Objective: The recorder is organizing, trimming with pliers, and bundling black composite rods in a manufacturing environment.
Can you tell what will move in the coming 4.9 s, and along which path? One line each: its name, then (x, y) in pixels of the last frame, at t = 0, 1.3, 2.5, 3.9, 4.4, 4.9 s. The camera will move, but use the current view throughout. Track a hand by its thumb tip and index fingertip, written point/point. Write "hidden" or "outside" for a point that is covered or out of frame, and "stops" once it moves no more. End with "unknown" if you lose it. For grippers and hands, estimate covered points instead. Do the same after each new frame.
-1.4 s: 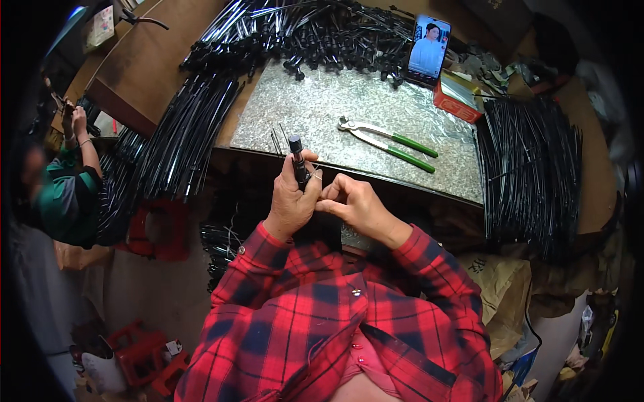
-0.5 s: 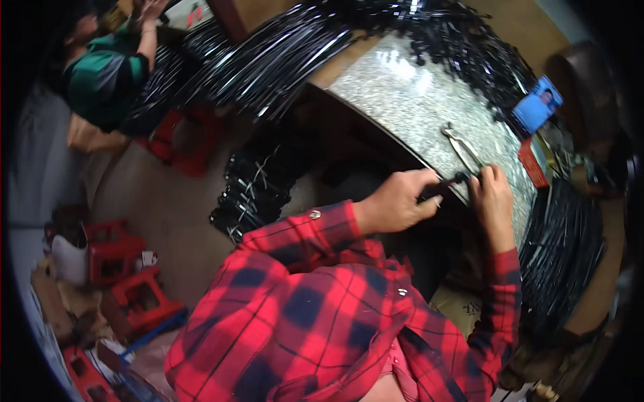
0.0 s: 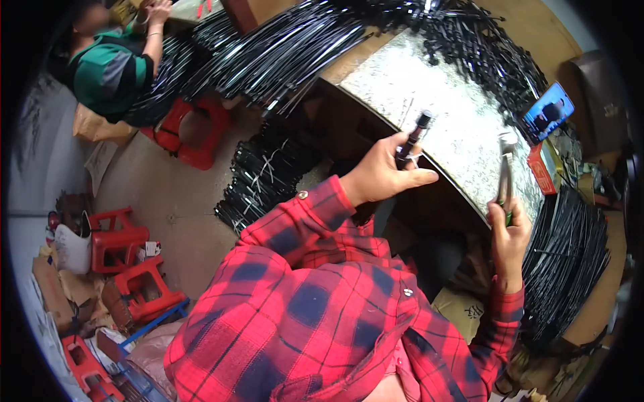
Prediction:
green-handled pliers: (505, 183) (429, 197) (442, 226) (455, 236) (446, 234) (508, 178)
black rod assembly with end cap: (408, 149) (403, 142) (427, 184) (422, 184) (417, 179) (434, 43)
left hand: (435, 181)/(418, 162) (434, 170)/(414, 151) (438, 231)/(440, 190) (439, 230)/(430, 198) (436, 208)/(430, 186) (415, 85)/(432, 45)
right hand: (494, 204)/(498, 208) (424, 219)/(448, 223) (451, 258)/(452, 255) (458, 265)/(485, 232) (449, 261)/(473, 231) (504, 202)/(521, 195)

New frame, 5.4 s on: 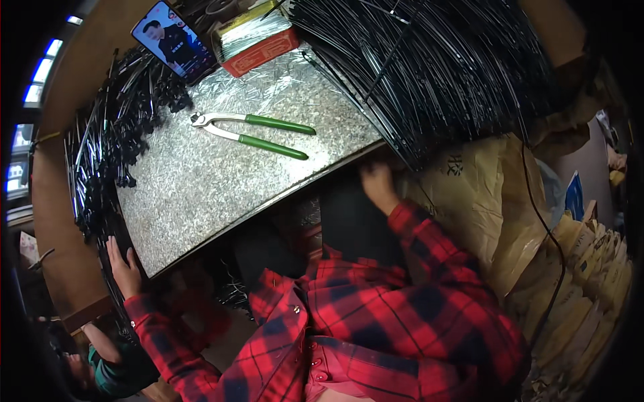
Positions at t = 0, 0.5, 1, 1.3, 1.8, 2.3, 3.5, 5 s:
large bundle of black rod assemblies: (126, 291) (126, 291) (126, 291) (126, 291) (126, 291) (126, 291) (126, 291) (150, 277)
white plastic tying strap: hidden hidden hidden hidden (373, 178) (227, 277) (111, 311) (138, 273)
left hand: (127, 251)/(113, 239) (135, 373)/(145, 379) (130, 356)/(139, 356) (130, 342)/(143, 341) (143, 324)/(142, 318) (207, 301)/(207, 284) (143, 350)/(127, 339) (132, 291)/(149, 289)
right hand: (360, 170)/(358, 167) (270, 149)/(266, 147) (315, 132)/(310, 127) (355, 145)/(351, 138) (371, 197)/(371, 190) (230, 250)/(222, 241) (106, 297)/(99, 273) (133, 247)/(145, 247)

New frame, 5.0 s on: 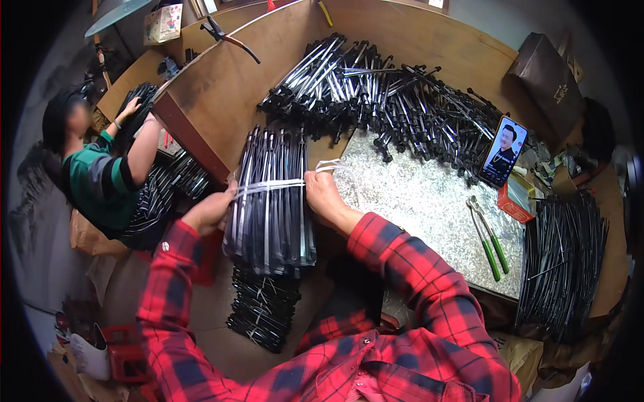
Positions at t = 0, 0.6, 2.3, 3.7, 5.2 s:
large bundle of black rod assemblies: (271, 199) (297, 217) (349, 201) (417, 258) (408, 226)
white plastic tying strap: (274, 185) (290, 205) (405, 233) (420, 234) (442, 224)
left hand: (242, 183)/(253, 202) (253, 224)/(278, 214) (349, 142)/(367, 124) (404, 227)/(407, 221) (432, 271)/(438, 195)
right hand: (310, 171)/(311, 184) (322, 179)/(311, 200) (414, 173)/(396, 178) (444, 242)/(433, 219) (466, 184)/(457, 200)

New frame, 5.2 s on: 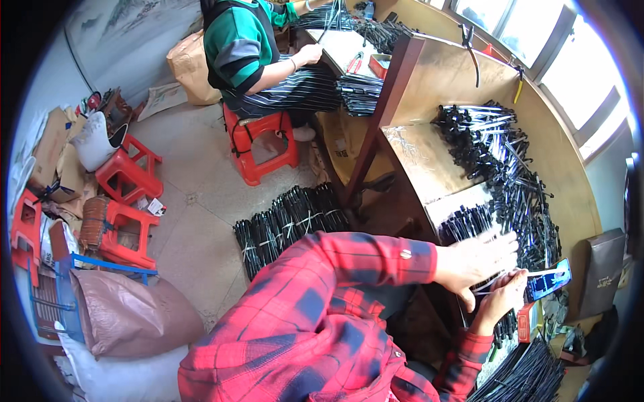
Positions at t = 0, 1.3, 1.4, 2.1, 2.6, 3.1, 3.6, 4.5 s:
large bundle of black rod assemblies: (481, 263) (484, 291) (487, 295) (501, 301) (507, 307) (499, 298) (503, 298) (496, 288)
white plastic tying strap: (493, 283) (491, 288) (494, 291) (526, 287) (518, 279) (510, 271) (496, 291) (488, 290)
left hand: (469, 307)/(516, 257) (512, 276)/(503, 279) (510, 282)/(502, 284) (507, 276)/(500, 279) (495, 283)/(489, 286) (507, 268)/(493, 275) (506, 274)/(492, 281) (499, 285)/(488, 292)
right hand: (525, 269)/(513, 275) (513, 251)/(511, 251) (512, 251)/(509, 254) (550, 292)/(544, 278) (514, 289)/(526, 287) (484, 285)/(491, 288) (486, 290)/(486, 296) (474, 304)/(468, 314)

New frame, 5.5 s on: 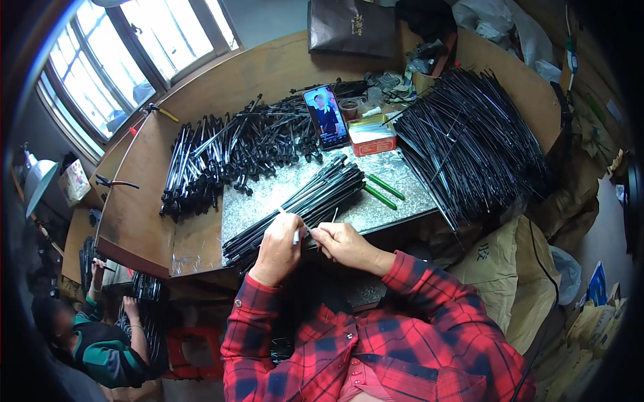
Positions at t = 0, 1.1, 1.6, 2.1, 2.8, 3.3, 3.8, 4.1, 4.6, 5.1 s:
large bundle of black rod assemblies: (296, 212) (295, 212) (296, 209) (295, 212) (296, 243) (232, 323) (289, 391) (286, 393) (275, 383) hidden
white plastic tying strap: (300, 227) (299, 223) (287, 220) (301, 225) (267, 277) (254, 335) (290, 387) (284, 387) hidden hidden
left hand: (300, 232)/(300, 227) (299, 225)/(298, 223) (283, 219)/(281, 221) (289, 204)/(251, 173) (322, 241)/(313, 210) (244, 323)/(220, 322) (274, 386)/outside (270, 388)/outside (254, 365)/(261, 369) (285, 317)/(287, 310)
right hand: (313, 231)/(320, 246) (310, 220)/(305, 216) (314, 238)/(318, 233) (330, 262)/(332, 256) (352, 304)/(354, 293) (362, 308)/(362, 299) (354, 308)/(351, 302) (356, 308)/(353, 302) stops

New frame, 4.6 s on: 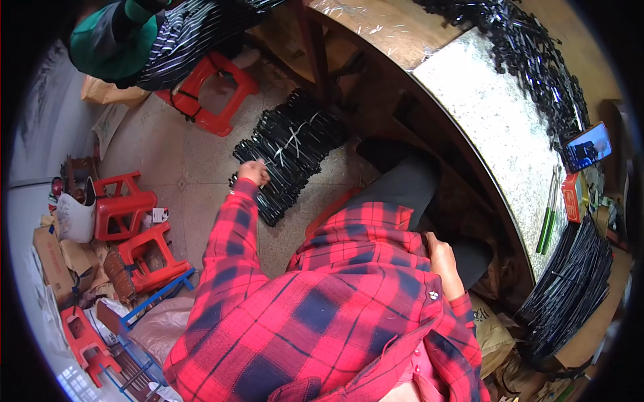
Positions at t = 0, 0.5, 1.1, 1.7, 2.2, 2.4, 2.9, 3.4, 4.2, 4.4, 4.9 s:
small bunch of thin black ribs: hidden hidden hidden (590, 302) (602, 301) hidden hidden (615, 140) (541, 132) (542, 158) (588, 194)
left hand: (261, 158)/(263, 168) (359, 164)/(368, 161) (408, 197)/(421, 176) (409, 197)/(422, 176) unknown
right hand: (421, 245)/(425, 237) (441, 264)/(445, 250) (587, 307)/(590, 304) (587, 302)/(586, 301) (594, 316)/(593, 317) (601, 320)/(598, 321) (618, 275)/(613, 270) (564, 180)/(562, 165) (540, 212)/(546, 191) (546, 217)/(541, 211) (558, 263)/(546, 261)

